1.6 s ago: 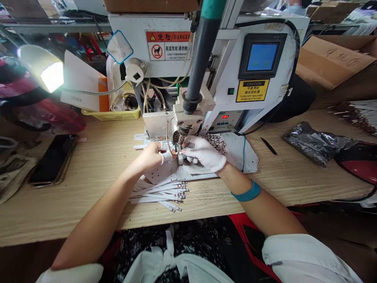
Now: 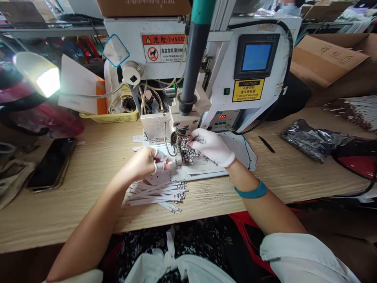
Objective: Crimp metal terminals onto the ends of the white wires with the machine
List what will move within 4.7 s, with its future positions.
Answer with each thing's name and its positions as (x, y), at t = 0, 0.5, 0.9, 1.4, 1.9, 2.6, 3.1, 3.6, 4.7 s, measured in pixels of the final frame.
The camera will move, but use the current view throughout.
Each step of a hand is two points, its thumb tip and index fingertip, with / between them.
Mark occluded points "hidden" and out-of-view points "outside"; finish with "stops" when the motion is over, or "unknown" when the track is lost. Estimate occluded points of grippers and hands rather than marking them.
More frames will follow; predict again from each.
short white wire: hidden hidden (163, 149) (166, 154) (170, 153) (171, 154) (171, 154) (164, 169) hidden
left hand: (169, 167)/(164, 170) (155, 165)/(161, 168) (158, 154)/(164, 155) (165, 155)/(166, 159) (174, 156)/(170, 160) (175, 157)/(171, 159) (174, 158)/(171, 160) (165, 170)/(164, 173) (175, 157)/(170, 162)
right hand: (189, 144)/(189, 141) (190, 148)/(188, 149) (186, 152)/(186, 154) (187, 150)/(185, 148) (179, 152)/(179, 149) (179, 152)/(178, 147) (179, 153)/(181, 146) (192, 142)/(189, 141) (182, 151)/(181, 147)

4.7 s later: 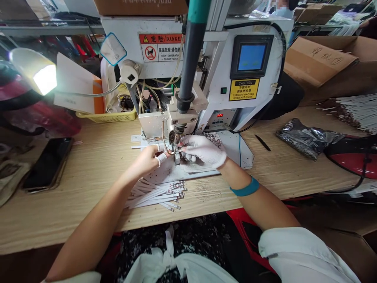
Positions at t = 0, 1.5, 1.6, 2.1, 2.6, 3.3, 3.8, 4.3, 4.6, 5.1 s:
left hand: (174, 156)/(168, 160) (173, 157)/(170, 158) (171, 158)/(167, 161) (157, 154)/(159, 156) (170, 152)/(162, 159) (173, 156)/(169, 159) (173, 157)/(168, 159) (173, 156)/(170, 157) (174, 156)/(170, 158) (168, 183)/(165, 171)
right hand: (180, 150)/(179, 146) (177, 151)/(180, 144) (180, 147)/(182, 143) (193, 143)/(188, 143) (187, 147)/(188, 147) (177, 152)/(179, 149) (178, 151)/(179, 148) (178, 152)/(179, 149) (178, 151)/(180, 147) (251, 127)/(244, 125)

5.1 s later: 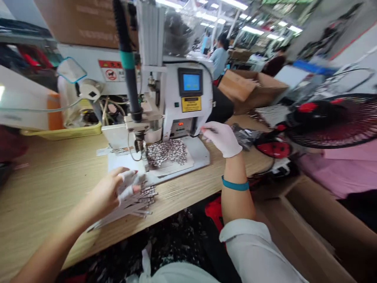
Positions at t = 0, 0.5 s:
left hand: (140, 187)/(139, 178) (141, 223)/(137, 199)
right hand: (203, 130)/(200, 129) (221, 132)/(224, 130)

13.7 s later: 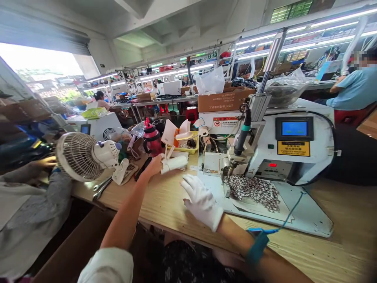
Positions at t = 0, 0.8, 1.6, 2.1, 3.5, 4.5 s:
bundle of white wires: (174, 164) (170, 199) (166, 197) (165, 201) (214, 184) (209, 182)
left hand: (168, 161)/(170, 162) (172, 200)/(173, 201) (169, 196)/(170, 197) (161, 201)/(158, 207) unknown
right hand: (186, 196)/(179, 181) (177, 202)/(175, 198) (176, 201)/(173, 195) (177, 199)/(174, 197) (216, 206)/(209, 197) (246, 186)/(239, 182)

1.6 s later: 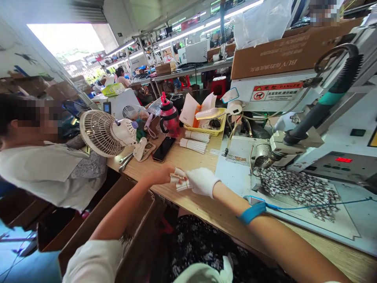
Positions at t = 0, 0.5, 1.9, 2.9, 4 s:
bundle of white wires: (181, 181) (181, 185) (240, 176) (234, 172) (231, 177)
left hand: (184, 182)/(186, 182) (176, 186)/(172, 190) unknown
right hand: (192, 186)/(189, 180) (193, 185)/(190, 181) (239, 201)/(231, 188) (288, 185)/(276, 177) (268, 193)/(265, 192)

